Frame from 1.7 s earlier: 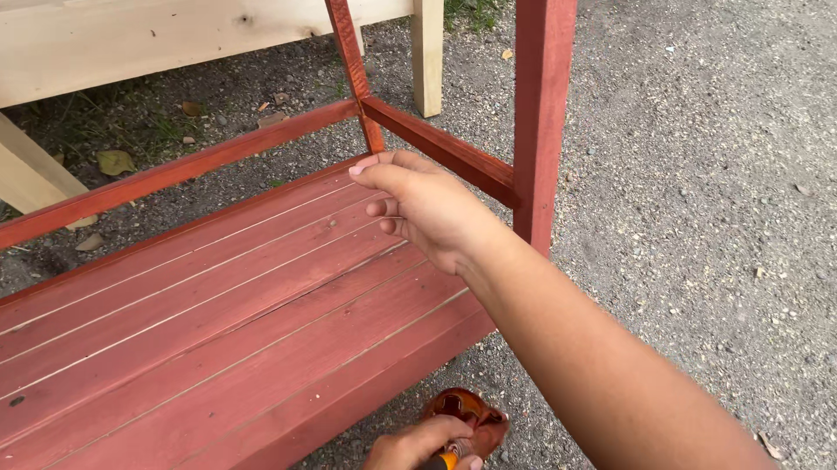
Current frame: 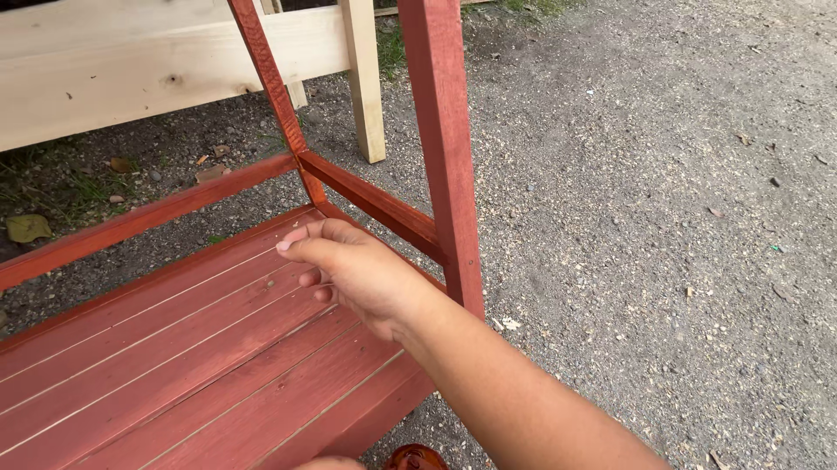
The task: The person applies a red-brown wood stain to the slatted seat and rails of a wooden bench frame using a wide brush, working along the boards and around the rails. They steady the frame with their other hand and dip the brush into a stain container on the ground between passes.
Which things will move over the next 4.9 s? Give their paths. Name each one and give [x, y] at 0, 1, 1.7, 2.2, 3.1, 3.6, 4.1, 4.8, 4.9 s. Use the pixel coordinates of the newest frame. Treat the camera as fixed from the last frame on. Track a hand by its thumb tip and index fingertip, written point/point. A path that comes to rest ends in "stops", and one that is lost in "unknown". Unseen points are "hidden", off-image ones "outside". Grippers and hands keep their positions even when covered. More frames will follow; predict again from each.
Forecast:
left hand: outside/[361, 454] outside outside outside outside outside outside outside outside
right hand: [285, 247]/[290, 247] [178, 331]/[182, 324] [148, 350]/[154, 326] [174, 354]/[176, 333] [186, 382]/[185, 354] [175, 390]/[170, 360] [161, 398]/[159, 367] [93, 436]/[97, 399] [98, 439]/[98, 403]

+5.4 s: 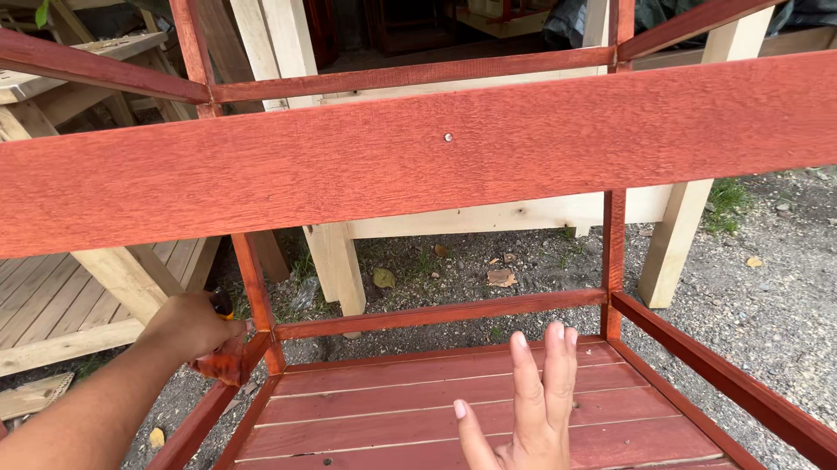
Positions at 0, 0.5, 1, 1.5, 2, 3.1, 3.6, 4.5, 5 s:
wide brush with black and yellow handle: [225, 334] [241, 325] [241, 330] [228, 341] [186, 362] [206, 348] [113, 441] [152, 424] [159, 428]
left hand: [250, 328]/[214, 331] [261, 322]/[228, 318] [255, 327]/[230, 327] [246, 331]/[224, 338] [208, 362]/[177, 378] [227, 343]/[208, 349] [132, 442]/[94, 455] [188, 425]/[146, 428] [201, 408]/[176, 394]
right hand: [466, 402]/[518, 337] outside outside outside outside outside outside stops

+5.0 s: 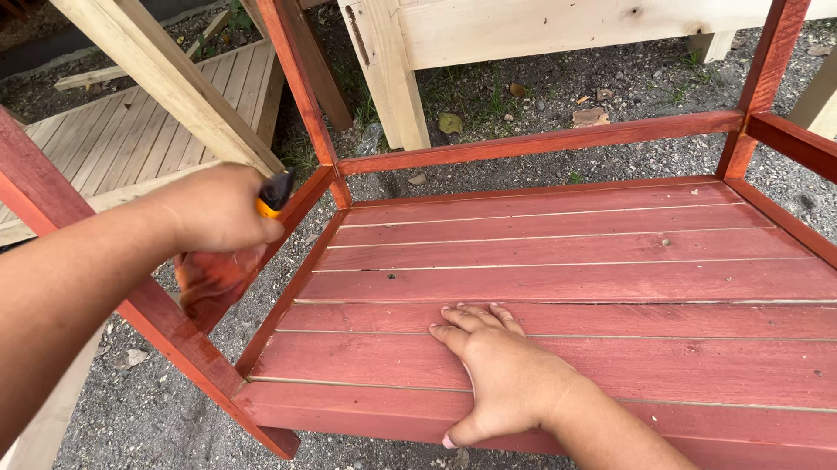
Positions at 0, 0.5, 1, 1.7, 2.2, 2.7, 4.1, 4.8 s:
wide brush with black and yellow handle: [245, 238] [262, 194] [263, 210] [241, 202] [229, 237] [223, 227] [475, 224] outside
left hand: [276, 224]/[254, 212] [266, 199]/[251, 218] [264, 212]/[247, 220] [262, 209]/[244, 230] [256, 240]/[224, 244] [251, 229]/[224, 231] [506, 244]/[506, 222] outside
right hand: [457, 445]/[438, 325] [460, 444]/[441, 325] [458, 443]/[437, 325] [457, 447]/[437, 327] [458, 447]/[438, 326] [459, 444]/[438, 325] [693, 230]/[673, 222] [833, 240]/[733, 227]

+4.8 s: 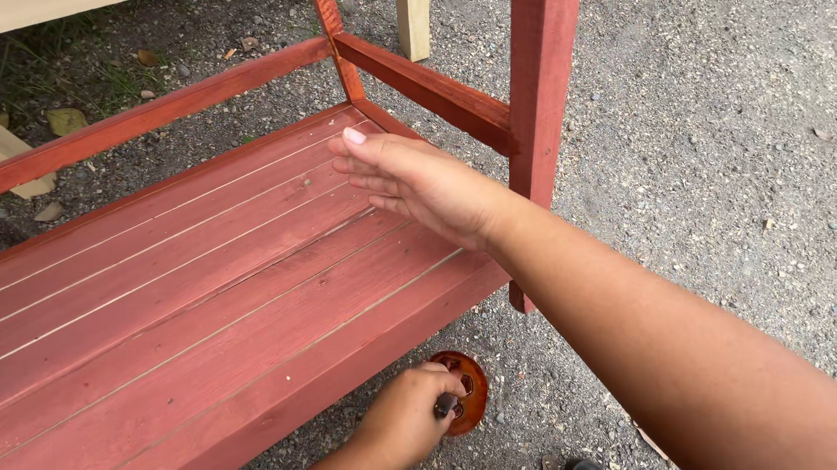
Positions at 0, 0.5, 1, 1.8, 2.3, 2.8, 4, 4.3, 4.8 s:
wide brush with black and yellow handle: [449, 402] [446, 403] [440, 386] [58, 231] [243, 161] [275, 139] [171, 219] outside [21, 250]
left hand: [453, 413]/[459, 394] [450, 418]/[460, 398] [439, 407]/[450, 398] [47, 229]/[50, 215] [245, 154]/[243, 147] [283, 129]/[276, 126] [177, 232]/[195, 225] outside [25, 262]/[48, 252]
right hand: [358, 132]/[335, 144] [369, 129]/[341, 140] [392, 119]/[362, 140] [367, 297]/[345, 259] [349, 284]/[348, 273] [366, 302]/[344, 278] [408, 277]/[386, 246] [406, 283]/[381, 247] [405, 273]/[383, 243]

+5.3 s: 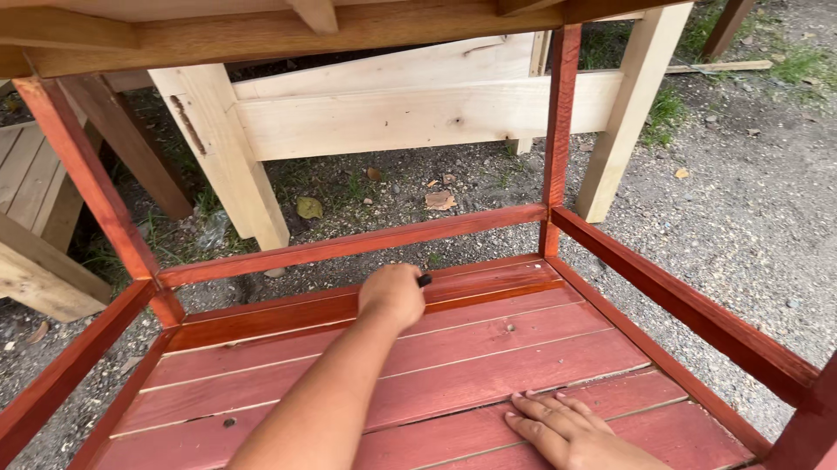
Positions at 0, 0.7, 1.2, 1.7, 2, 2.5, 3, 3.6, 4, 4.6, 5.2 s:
wide brush with black and yellow handle: [422, 281] [237, 300] [497, 253] [443, 267] [507, 255] [244, 305] [407, 274] [516, 251] [518, 248] [487, 259] [190, 308]
left hand: [409, 291]/[423, 287] [240, 286]/[249, 289] [501, 242]/[497, 246] [447, 258]/[448, 256] [510, 245]/[503, 244] [251, 296]/[252, 299] [409, 268]/[407, 265] [520, 241]/[515, 240] [522, 240]/[518, 244] [495, 253]/[492, 250] [203, 294]/[194, 294]
right hand: [533, 459]/[513, 411] [508, 462]/[491, 427] outside/[487, 440] outside/[483, 441] outside/[487, 438] outside/[497, 415] outside/[496, 423] outside/[476, 443] outside/[478, 443] outside/[492, 419] outside/[510, 400]

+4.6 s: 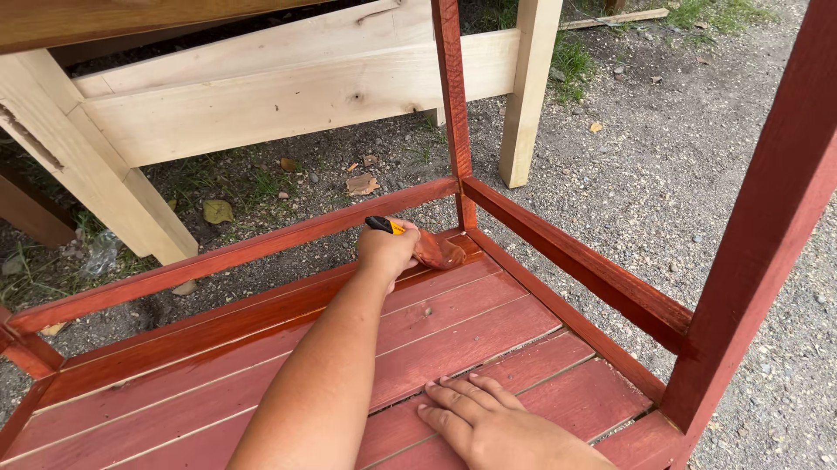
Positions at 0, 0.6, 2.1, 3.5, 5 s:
wide brush with black and yellow handle: [412, 239] [74, 348] outside outside [418, 252]
left hand: [418, 232]/[416, 228] [87, 329]/[77, 330] outside outside [428, 251]/[416, 246]
right hand: [457, 448]/[428, 402] outside/[440, 381] [591, 258]/[537, 248] [592, 262]/[527, 272] [485, 460]/[458, 413]

